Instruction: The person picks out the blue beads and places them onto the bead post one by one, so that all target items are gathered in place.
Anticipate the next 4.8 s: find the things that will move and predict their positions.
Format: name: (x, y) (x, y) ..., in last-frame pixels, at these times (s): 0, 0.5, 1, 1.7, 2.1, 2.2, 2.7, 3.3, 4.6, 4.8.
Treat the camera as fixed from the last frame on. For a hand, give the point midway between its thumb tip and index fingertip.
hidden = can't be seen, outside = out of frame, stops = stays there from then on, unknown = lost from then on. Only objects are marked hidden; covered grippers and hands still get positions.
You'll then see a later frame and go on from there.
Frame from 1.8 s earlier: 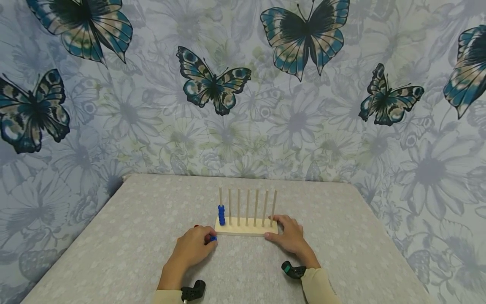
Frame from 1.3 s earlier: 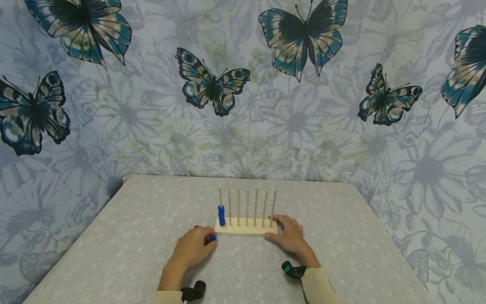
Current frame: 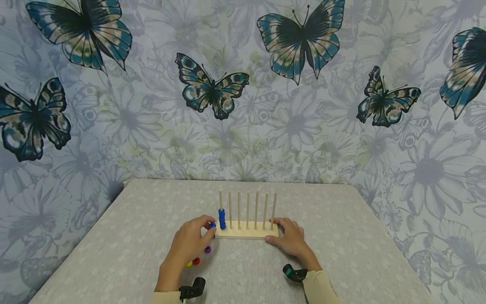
blue bead: (213, 225) (211, 214) (211, 204) (210, 195) (212, 193) (212, 192) (215, 190) (219, 189) stops
left hand: (209, 225) (208, 214) (208, 204) (207, 195) (208, 192) (209, 191) (212, 189) (215, 189) stops

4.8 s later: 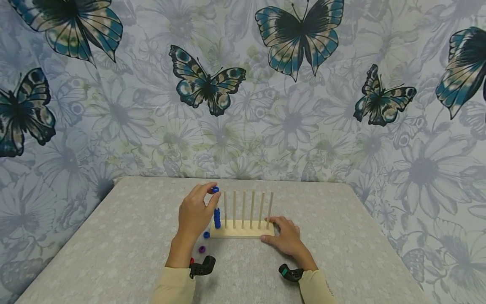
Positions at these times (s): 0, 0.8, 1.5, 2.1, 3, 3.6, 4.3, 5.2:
blue bead: (215, 189) (215, 192) (216, 208) stops
left hand: (213, 189) (211, 190) (210, 190) (206, 191) (202, 210) (199, 223) (199, 235) (201, 237)

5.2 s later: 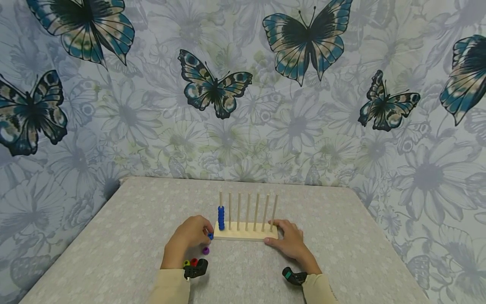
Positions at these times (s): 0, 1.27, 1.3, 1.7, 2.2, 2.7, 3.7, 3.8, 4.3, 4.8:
blue bead: (210, 236) (205, 211) (205, 211) (201, 201) (204, 196) (206, 189) (220, 189) stops
left hand: (205, 238) (202, 213) (201, 212) (197, 202) (200, 196) (203, 188) (217, 189) stops

